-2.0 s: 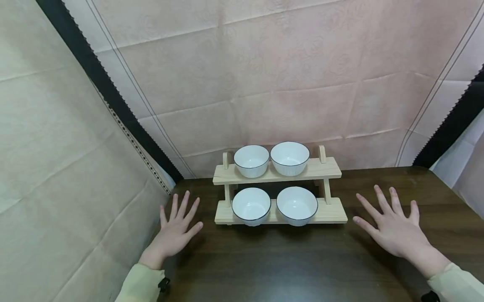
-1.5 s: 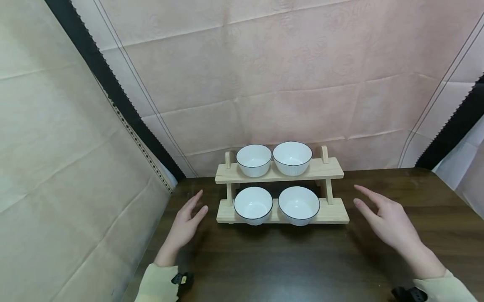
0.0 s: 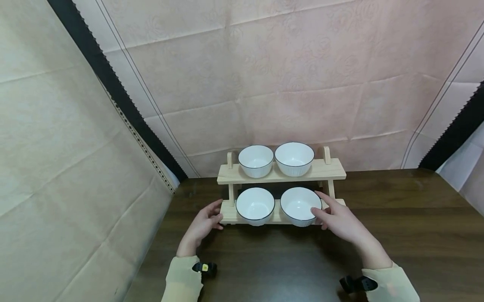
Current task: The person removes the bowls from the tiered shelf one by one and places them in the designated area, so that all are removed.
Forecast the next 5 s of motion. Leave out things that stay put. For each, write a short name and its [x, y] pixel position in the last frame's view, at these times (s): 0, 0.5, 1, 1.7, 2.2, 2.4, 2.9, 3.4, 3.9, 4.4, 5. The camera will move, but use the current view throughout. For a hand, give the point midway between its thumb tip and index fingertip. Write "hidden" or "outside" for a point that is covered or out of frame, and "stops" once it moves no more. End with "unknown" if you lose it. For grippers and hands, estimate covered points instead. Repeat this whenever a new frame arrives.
white bowl with dark rim: [301, 206] [301, 206] [301, 206] [301, 209] [298, 225] [296, 235] [273, 260] [257, 254] stops
right hand: [310, 201] [312, 200] [312, 200] [314, 203] [307, 213] [304, 221] [278, 242] [267, 241] stops

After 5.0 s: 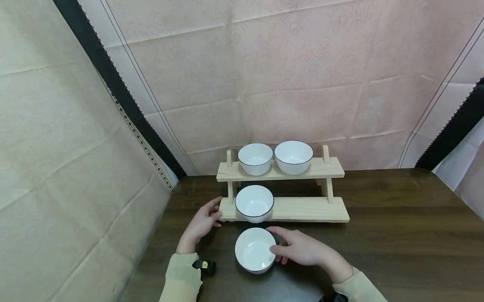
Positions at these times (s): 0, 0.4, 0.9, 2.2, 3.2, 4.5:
right hand: [266, 239] [269, 234] [273, 231] [273, 192] [265, 198] [265, 197]

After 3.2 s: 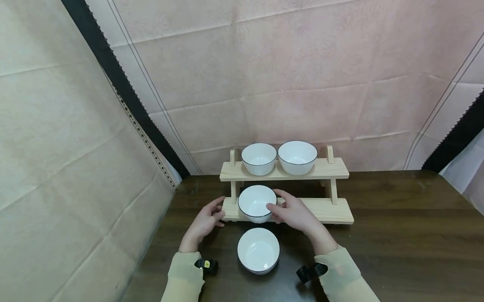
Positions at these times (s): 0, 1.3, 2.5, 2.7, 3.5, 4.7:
white bowl with dark rim: [257, 204] [258, 204] [259, 204] [260, 203] [266, 207] [273, 217]
right hand: [268, 198] [268, 197] [272, 197] [273, 196] [280, 200] [285, 207]

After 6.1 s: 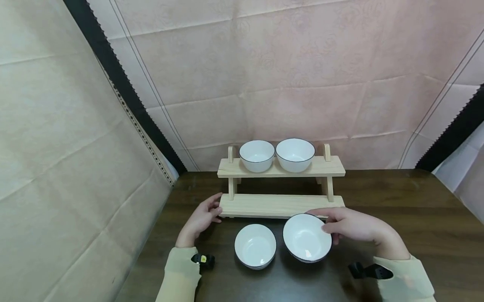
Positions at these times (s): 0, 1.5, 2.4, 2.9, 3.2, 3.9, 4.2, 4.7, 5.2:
white bowl with dark rim: [307, 238] [301, 253] stops
right hand: [311, 221] [300, 233] [300, 231] [299, 232] [299, 232] [300, 230] [301, 231] [301, 230] [300, 223]

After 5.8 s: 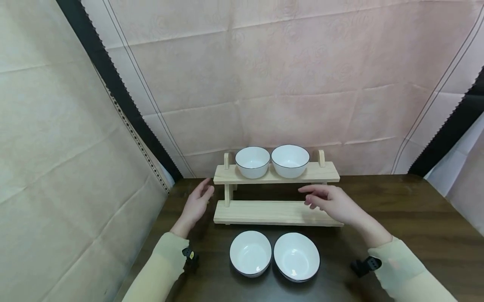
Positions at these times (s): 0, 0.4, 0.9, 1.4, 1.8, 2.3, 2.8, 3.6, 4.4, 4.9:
left hand: [209, 181] [210, 170] [216, 168] stops
right hand: [301, 195] [311, 162] [303, 153] [303, 154] [303, 155] [303, 155] [302, 155] [304, 157] [307, 158] [307, 163]

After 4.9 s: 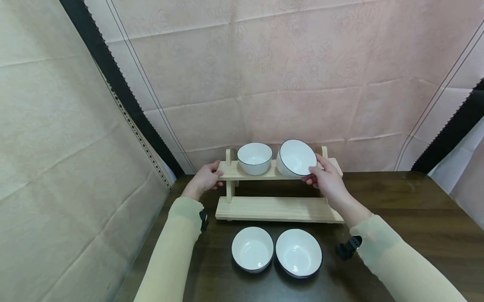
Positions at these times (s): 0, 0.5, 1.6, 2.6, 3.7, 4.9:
white bowl with dark rim: [296, 159] [303, 169] [327, 203] [338, 222] [352, 251] [348, 255]
right hand: [310, 159] [317, 169] [341, 201] [349, 213] [351, 230] [342, 235]

